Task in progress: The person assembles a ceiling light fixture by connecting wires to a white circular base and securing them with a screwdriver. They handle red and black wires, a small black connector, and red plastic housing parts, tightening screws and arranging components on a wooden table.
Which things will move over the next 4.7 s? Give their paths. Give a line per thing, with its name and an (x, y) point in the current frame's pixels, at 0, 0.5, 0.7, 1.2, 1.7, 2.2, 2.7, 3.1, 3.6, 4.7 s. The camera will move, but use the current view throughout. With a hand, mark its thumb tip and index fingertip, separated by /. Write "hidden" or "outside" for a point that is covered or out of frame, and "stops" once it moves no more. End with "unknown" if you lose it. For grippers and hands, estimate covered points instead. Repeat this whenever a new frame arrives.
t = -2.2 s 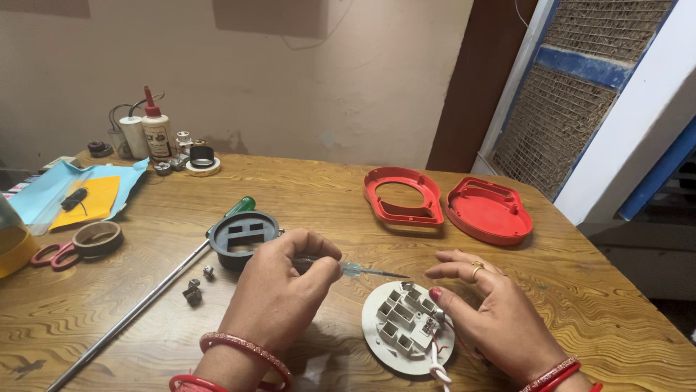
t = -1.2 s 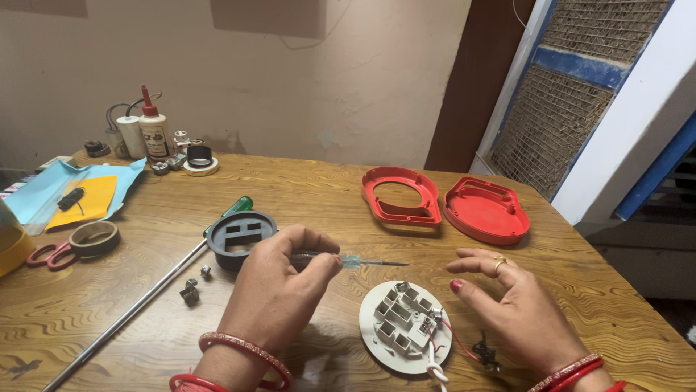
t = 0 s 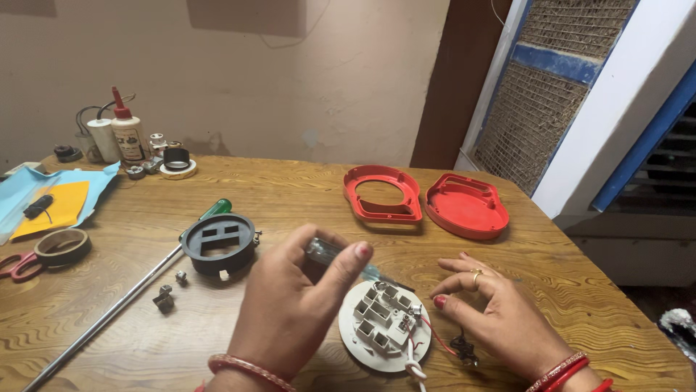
small blue tester screwdriver: (364, 270) (354, 274) (355, 273) (366, 283) (368, 283) (367, 284) (366, 281) (364, 281) (361, 279) (359, 277)
white circular socket base: (385, 324) (385, 324) (385, 324) (387, 331) (388, 335) stops
left hand: (364, 248)/(355, 256) (381, 262)/(361, 270) (385, 263)/(363, 268) (375, 258)/(359, 274) (375, 253)/(359, 281) (369, 255)/(357, 279) (362, 252)/(352, 277) (359, 252)/(353, 271) (358, 252)/(349, 270) (360, 246)/(348, 272)
right hand: (436, 302)/(436, 297) (435, 304)/(435, 299) (433, 306)/(431, 302) (430, 312)/(426, 303) (426, 318)/(426, 307) (426, 318)/(427, 306) (426, 319)/(425, 304) (425, 319)/(422, 303) (441, 296)/(432, 301) (430, 311)/(429, 314)

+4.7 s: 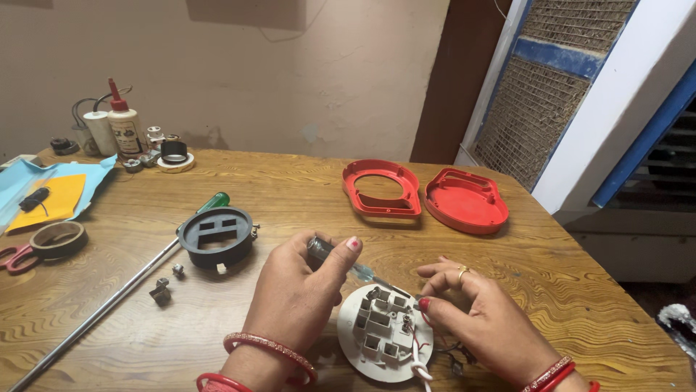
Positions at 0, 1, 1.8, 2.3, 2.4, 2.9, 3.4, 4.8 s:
small blue tester screwdriver: (357, 270) (314, 255) (330, 286) hidden hidden hidden (289, 310) (289, 310)
black connector with red and black wires: (459, 356) hidden hidden hidden hidden hidden hidden (429, 270)
left hand: (358, 240)/(345, 266) (332, 252)/(321, 240) (321, 302)/(314, 283) (369, 288)/(368, 259) (379, 299)/(375, 267) (378, 301)/(380, 272) (389, 308)/(396, 272) (378, 295)/(392, 263)
right hand: (427, 306)/(426, 308) (416, 298)/(411, 290) (414, 297)/(407, 290) (418, 296)/(416, 300) (424, 302)/(413, 299) (416, 298)/(409, 294) (417, 298)/(411, 296) (436, 278)/(413, 253)

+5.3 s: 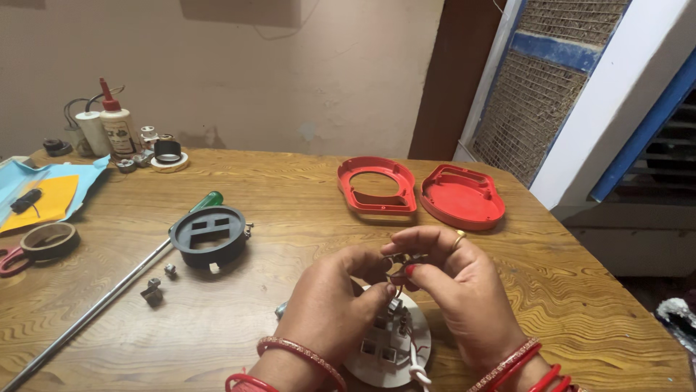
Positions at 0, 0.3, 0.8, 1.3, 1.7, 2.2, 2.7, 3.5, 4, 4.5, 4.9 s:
black connector with red and black wires: (403, 265) (397, 261) (402, 262) (397, 258) (398, 257) (403, 256) (390, 257) (384, 255) (383, 260) (375, 261) (366, 261)
left hand: (393, 285)/(383, 264) (386, 288)/(378, 274) (386, 285)/(379, 255) (392, 291)/(392, 259) (395, 281)/(396, 246) (391, 263)/(391, 266) (377, 254)/(377, 267) (372, 251)/(372, 265) (369, 254)/(370, 265) (358, 246)/(362, 257) (346, 237)/(349, 252)
right hand: (413, 267)/(399, 242) (415, 268)/(394, 240) (409, 279)/(391, 250) (406, 277)/(393, 229) (411, 275)/(399, 232) (406, 270)/(391, 230) (421, 250)/(415, 238) (390, 317)/(383, 293) (411, 331)/(415, 308) (423, 312)/(419, 293) (424, 303)/(423, 298)

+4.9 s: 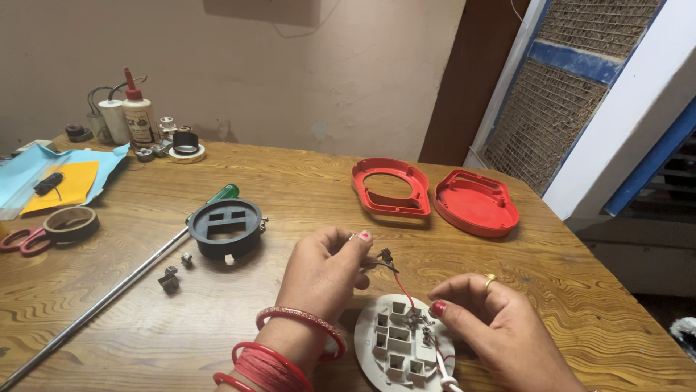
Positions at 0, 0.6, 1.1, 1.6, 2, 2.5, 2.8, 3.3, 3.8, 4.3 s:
black connector with red and black wires: (385, 260) (379, 261) (378, 261) (379, 261) (380, 262) (386, 260) (390, 258) (400, 264) (398, 269) (402, 273)
left hand: (366, 235)/(367, 250) (357, 235)/(360, 249) (355, 230)/(359, 245) (356, 231)/(359, 244) (355, 232)/(356, 245) (365, 240)/(364, 252) (372, 238)/(369, 251) (381, 261)/(378, 270) (375, 263)/(376, 272) (372, 280)/(377, 271)
right hand: (441, 305)/(439, 300) (439, 303)/(435, 301) (439, 300)/(437, 298) (453, 307)/(454, 306) (453, 307)/(456, 308) (451, 303)/(451, 294) (444, 296)/(441, 289) (424, 302)/(422, 292) (419, 304)/(418, 300) (417, 299)/(421, 300)

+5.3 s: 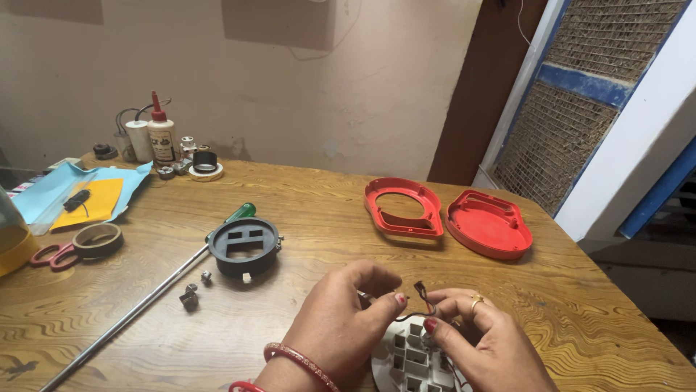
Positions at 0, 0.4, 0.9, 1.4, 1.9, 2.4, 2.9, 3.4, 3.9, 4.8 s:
black connector with red and black wires: (421, 295) (408, 295) (392, 309) (387, 318) (409, 310) (411, 320) (416, 331) (426, 325) (426, 321) (427, 333)
left hand: (401, 298)/(396, 282) (379, 293)/(384, 284) (374, 304)/(372, 300) (378, 326)/(378, 308) (393, 316)/(400, 297) (426, 343)/(413, 295) (427, 347)/(416, 325) (433, 336)/(428, 318) (454, 327)/(432, 316) (437, 343)/(447, 324)
right hand: (430, 326)/(431, 324) (439, 334)/(434, 328) (437, 349)/(436, 337) (440, 348)/(438, 335) (440, 339)/(439, 334) (459, 324)/(448, 313) (466, 331)/(443, 320) (454, 333)/(443, 330) (457, 337)/(442, 337) (459, 334)/(436, 340)

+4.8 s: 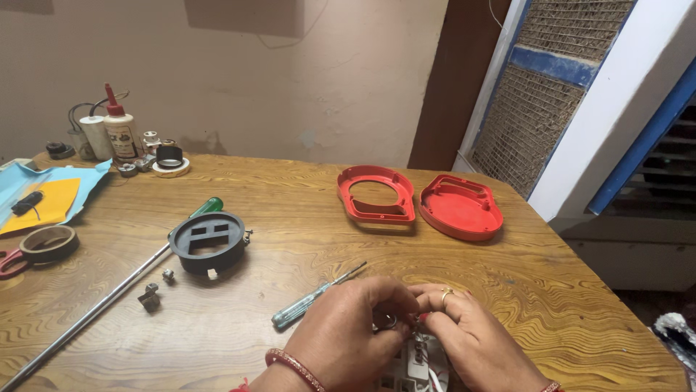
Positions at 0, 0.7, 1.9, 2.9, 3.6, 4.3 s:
black connector with red and black wires: (391, 320) (397, 312) (383, 301) (388, 293) (384, 304) (374, 286)
left hand: (401, 330)/(412, 310) (406, 329)/(402, 312) (395, 320)/(390, 272) (402, 299)/(396, 277) (399, 318)/(396, 265) (379, 305)/(369, 274)
right hand: (428, 319)/(406, 326) (427, 311)/(413, 319) (431, 311)/(416, 303) (420, 326)/(418, 312) (432, 322)/(423, 307) (438, 328)/(431, 306)

